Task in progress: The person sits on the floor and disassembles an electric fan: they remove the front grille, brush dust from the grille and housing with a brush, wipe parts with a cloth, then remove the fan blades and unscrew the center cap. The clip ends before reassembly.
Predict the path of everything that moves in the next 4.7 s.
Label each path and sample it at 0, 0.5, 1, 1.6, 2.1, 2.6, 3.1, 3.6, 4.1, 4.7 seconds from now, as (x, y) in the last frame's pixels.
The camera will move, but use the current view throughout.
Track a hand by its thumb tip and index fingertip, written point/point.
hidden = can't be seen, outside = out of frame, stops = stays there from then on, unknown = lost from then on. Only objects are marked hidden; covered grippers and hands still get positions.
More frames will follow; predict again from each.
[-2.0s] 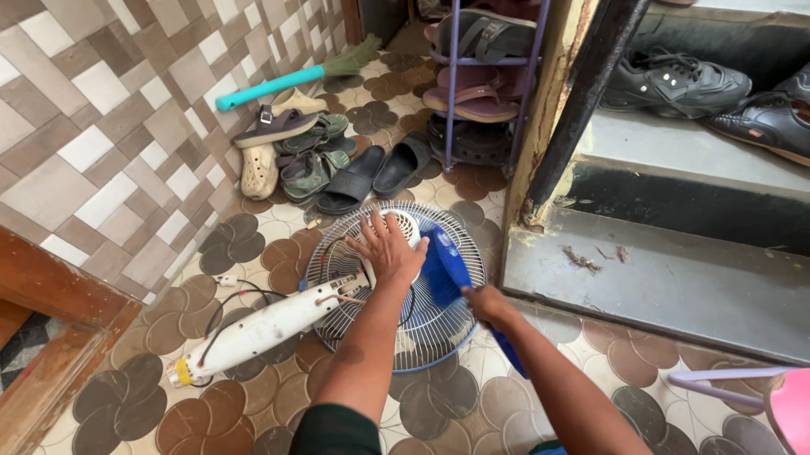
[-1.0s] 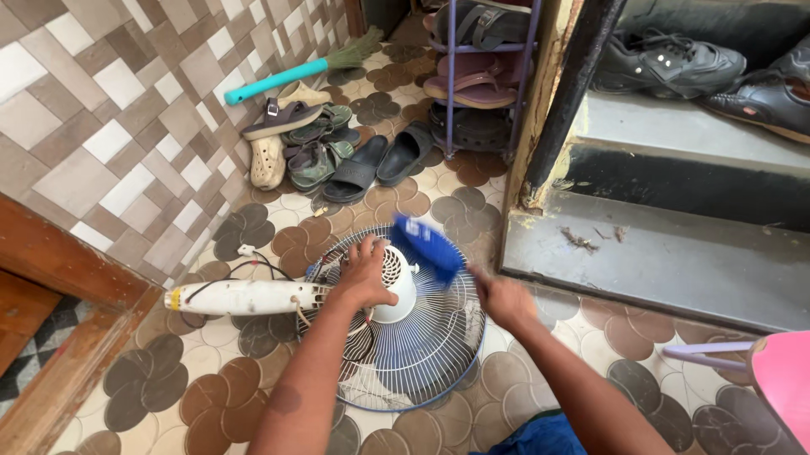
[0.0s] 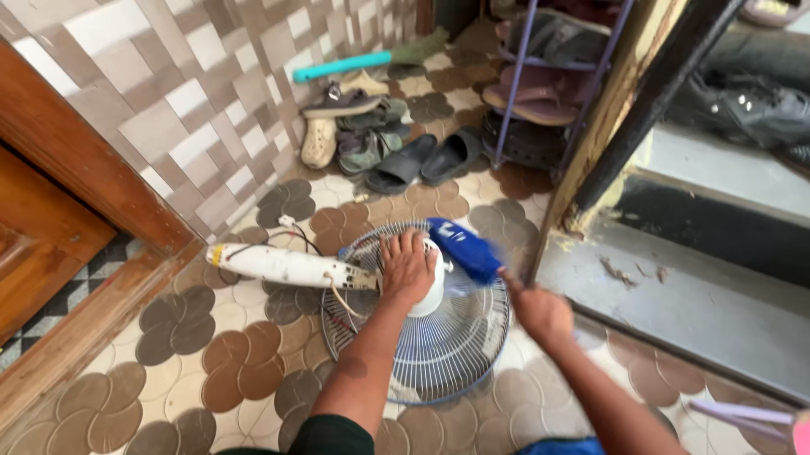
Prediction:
white electric fan with wire grille: (413, 306) (414, 302) (413, 304) (414, 302) (417, 305) (415, 302) (415, 301) (416, 300) (421, 296) (421, 288)
blue hand brush: (471, 254) (471, 222) (470, 294) (494, 239) (471, 244) (471, 244) (471, 244) (471, 244) (479, 265) (472, 309)
left hand: (435, 252)/(423, 233) (427, 238)/(410, 216) (426, 240)/(412, 214) (425, 247)/(412, 218) (420, 253)/(415, 221) (422, 250)/(417, 221) (422, 250)/(418, 222) (424, 250)/(418, 222) (436, 252)/(425, 222) (420, 245)/(403, 224)
right hand: (514, 298)/(504, 269) (516, 287)/(512, 300) (495, 345)/(497, 327) (511, 309)/(518, 290) (459, 272)/(469, 266) (447, 273)/(449, 259) (450, 266)/(452, 260) (451, 270)/(453, 261) (487, 330)/(523, 311) (431, 386)/(436, 386)

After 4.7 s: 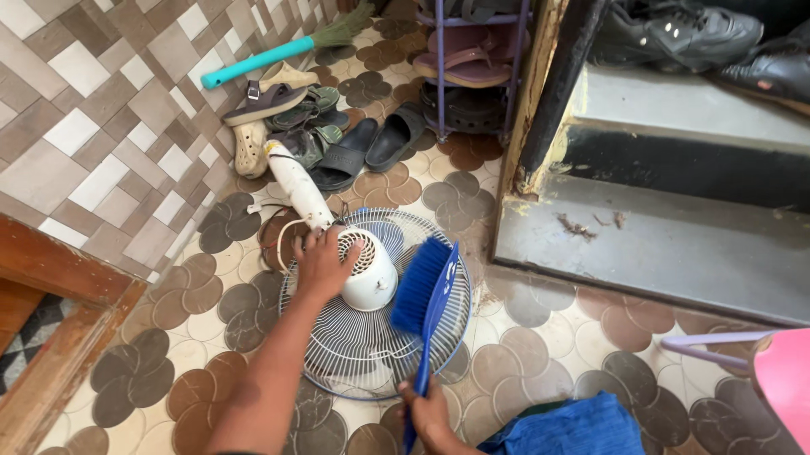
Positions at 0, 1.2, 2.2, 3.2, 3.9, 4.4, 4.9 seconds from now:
white electric fan with wire grille: (370, 291) (375, 284) (356, 291) (354, 295) (356, 298) (358, 293) (362, 290)
blue hand brush: (430, 298) (423, 218) (403, 224) (418, 194) (404, 239) (417, 267) (441, 228)
left hand: (359, 246)/(339, 227) (356, 247)/(341, 224) (374, 240)/(351, 223) stops
right hand: (402, 385)/(408, 382) (433, 304)/(432, 316) (438, 274)/(452, 278) (437, 281)/(448, 287) (447, 284)/(462, 284) (467, 295)/(480, 293) (468, 272)/(482, 273)

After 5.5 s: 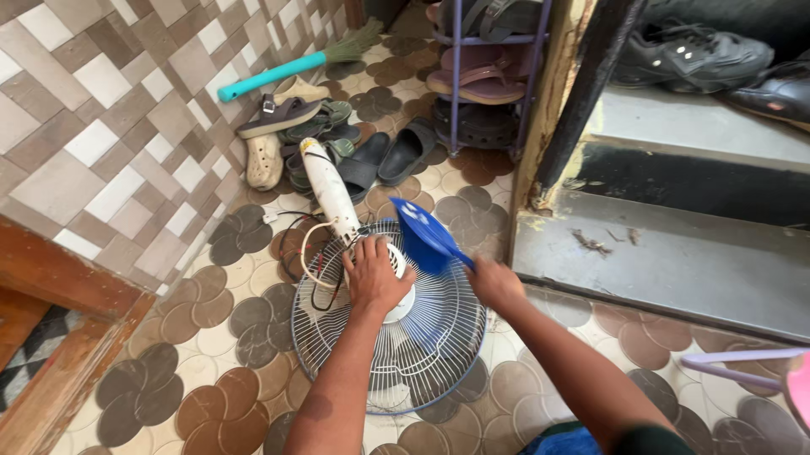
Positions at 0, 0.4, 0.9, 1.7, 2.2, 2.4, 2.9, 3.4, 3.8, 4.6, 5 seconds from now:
white electric fan with wire grille: (389, 310) (391, 308) (388, 307) (386, 316) (373, 341) (370, 340) (371, 338) (371, 344) (369, 345) (365, 349) (367, 354)
blue hand brush: (432, 238) (434, 267) (410, 243) (445, 305) (409, 258) (399, 248) (421, 194) (431, 201) (526, 190) (406, 247) (520, 199)
left hand: (410, 268)/(382, 238) (410, 266)/(384, 238) (408, 269)/(390, 238) (408, 278)/(397, 255) (392, 304)/(366, 253) (386, 298)/(346, 258) (388, 304)/(363, 262) (387, 311)/(363, 269) (386, 312)/(362, 280) (384, 314)/(363, 288) (384, 314)/(364, 291)
right hand: (464, 267)/(476, 265) (476, 305)/(487, 302) (436, 266)/(452, 273) (489, 348)/(501, 351) (454, 312)/(467, 312) (455, 285)/(466, 280) (480, 252)/(487, 254) (484, 272)/(492, 271) (539, 243)/(550, 251) (476, 288)/(487, 286) (536, 262)/(548, 270)

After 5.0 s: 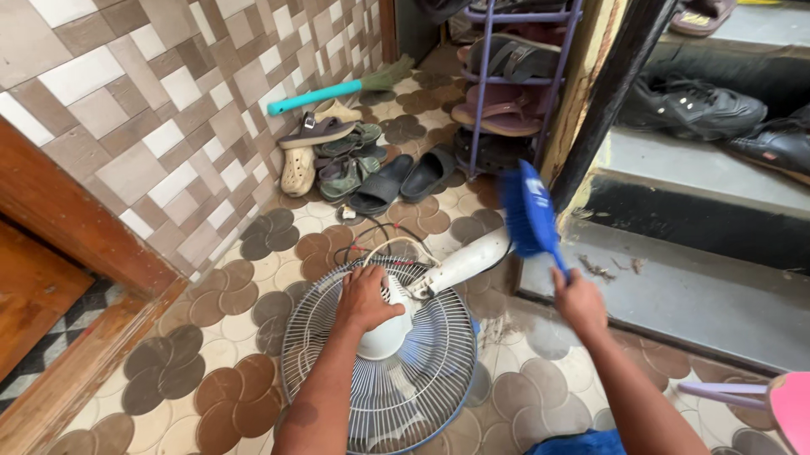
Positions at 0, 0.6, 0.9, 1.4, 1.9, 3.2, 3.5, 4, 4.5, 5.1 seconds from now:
white electric fan with wire grille: (381, 344) (374, 330) (376, 326) (376, 320) (374, 323) (383, 303) (384, 304) (391, 305) (392, 302) (386, 309)
blue hand brush: (534, 217) (500, 240) (501, 249) (489, 284) (469, 271) (457, 270) (457, 249) (505, 273) (461, 278) (483, 273)
left hand: (400, 308)/(383, 285) (394, 284)/(369, 267) (397, 279)/(370, 262) (392, 263)/(360, 259) (390, 263)/(366, 254) (406, 279)/(396, 243) (403, 274)/(393, 243) (406, 274)/(394, 245) (406, 270)/(387, 244) (405, 290)/(371, 242)
right hand: (545, 277)/(556, 287) (534, 314)/(542, 320) (518, 320)/(527, 331) (510, 325)/(520, 336) (498, 318)/(503, 333) (476, 294)/(483, 307) (484, 295)/(487, 310) (501, 314)/(502, 329) (497, 335)/(502, 342) (506, 335)/(516, 344)

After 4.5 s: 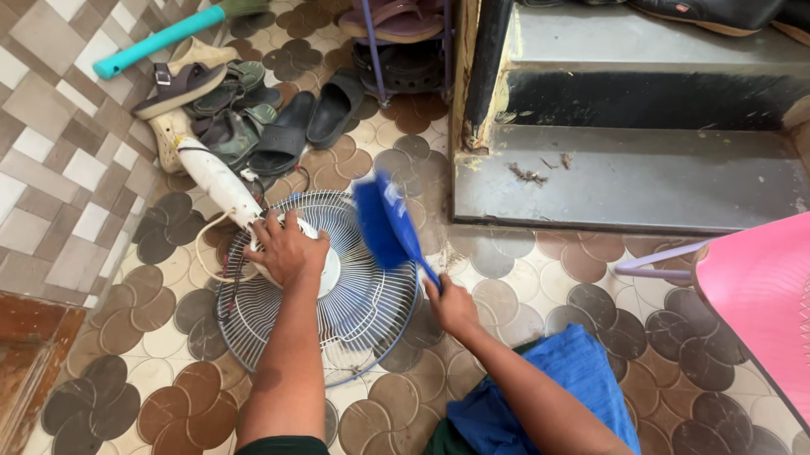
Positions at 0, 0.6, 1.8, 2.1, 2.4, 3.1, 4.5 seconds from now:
white electric fan with wire grille: (316, 278) (313, 286) (307, 293) (309, 293) (307, 290) (305, 270) (300, 276)
blue hand brush: (391, 227) (412, 217) (426, 228) (420, 230) (429, 221) (433, 210) (423, 224)
left hand: (322, 239)/(293, 216) (327, 261)/(275, 218) (331, 261)/(284, 212) (326, 262)/(308, 212) (321, 245)/(300, 205) (313, 214)/(280, 189) (314, 249)/(287, 199)

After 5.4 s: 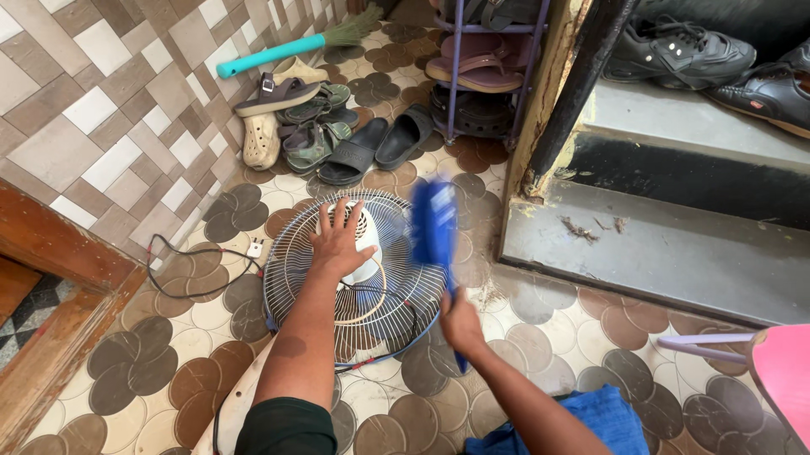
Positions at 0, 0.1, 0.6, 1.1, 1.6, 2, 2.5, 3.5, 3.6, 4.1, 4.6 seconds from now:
white electric fan with wire grille: (356, 274) (356, 274) (354, 274) (353, 277) (353, 267) (349, 257) (348, 257) (353, 255) stops
blue hand brush: (438, 234) (409, 251) (470, 231) (482, 273) (427, 347) (395, 327) (412, 324) (585, 253) (665, 252) (668, 243) (787, 159)
left hand: (374, 253)/(360, 202) (374, 252)/(361, 202) (372, 253)/(358, 203) (374, 253)/(357, 202) (369, 241)/(350, 191) (368, 237)/(353, 188) (369, 235)/(359, 190) (370, 233)/(355, 187) (370, 234)/(355, 189) (371, 233)/(355, 189) (377, 239)/(344, 195)
right hand: (440, 294)/(447, 298) (437, 300)/(444, 307) (464, 303)/(475, 304) (489, 320)/(496, 329) (505, 322)/(493, 309) (440, 322)/(455, 307) (454, 304)/(462, 287) (612, 287)/(618, 289) (654, 279)/(665, 282) (665, 265)/(656, 278) (691, 238)/(729, 235)

